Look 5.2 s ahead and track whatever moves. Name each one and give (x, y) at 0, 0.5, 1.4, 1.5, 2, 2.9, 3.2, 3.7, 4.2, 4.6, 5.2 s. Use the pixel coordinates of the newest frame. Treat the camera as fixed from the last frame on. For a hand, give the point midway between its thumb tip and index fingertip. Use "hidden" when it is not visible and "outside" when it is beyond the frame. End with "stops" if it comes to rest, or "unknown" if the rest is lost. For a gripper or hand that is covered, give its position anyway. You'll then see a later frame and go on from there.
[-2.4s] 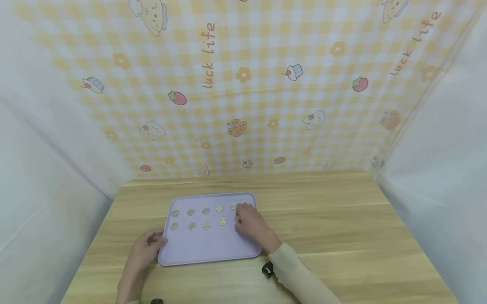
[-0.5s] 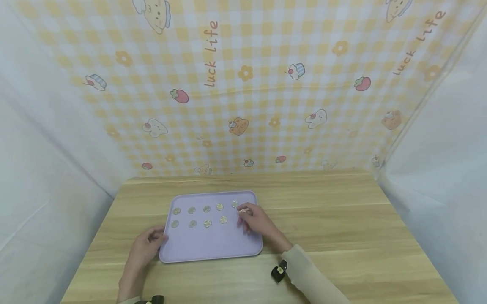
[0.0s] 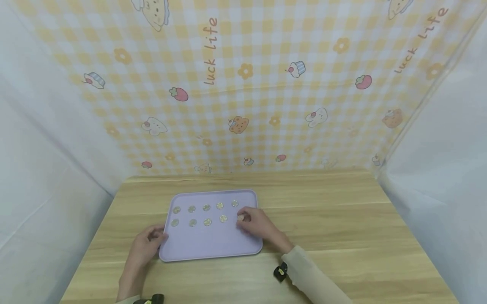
gold coin: (240, 218) (241, 220) (254, 212) (256, 211) (264, 206) (297, 203) hidden hidden hidden (290, 197) (291, 197)
right hand: (233, 221) (236, 223) (243, 224) (242, 225) (257, 210) (295, 203) (289, 201) (288, 199) (288, 199) (288, 199) (279, 205)

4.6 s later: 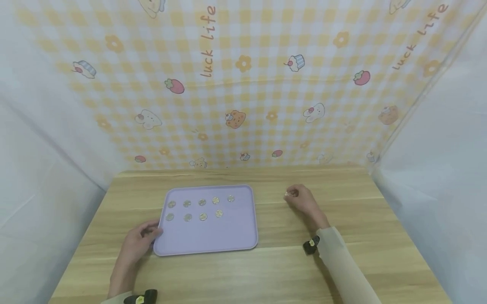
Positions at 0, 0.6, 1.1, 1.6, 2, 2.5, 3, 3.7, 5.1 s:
right hand: (285, 195) (276, 201) (254, 214) (227, 220) (221, 216) (218, 218) (218, 218) (215, 216) (218, 209)

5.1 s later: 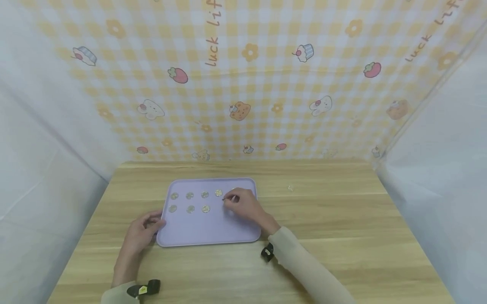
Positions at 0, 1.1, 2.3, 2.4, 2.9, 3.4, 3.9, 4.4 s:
gold coin: (224, 200) (297, 189) hidden hidden hidden hidden (309, 189) (309, 189)
right hand: (221, 203) (295, 189) (306, 191) (305, 191) (306, 191) (300, 186) (273, 193) (247, 193)

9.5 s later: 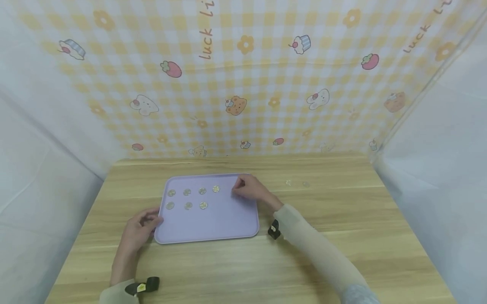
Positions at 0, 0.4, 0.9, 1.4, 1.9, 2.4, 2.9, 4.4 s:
right hand: (231, 192) (229, 194) (225, 198) (225, 201) (226, 198) (229, 204) (230, 199) (284, 188)

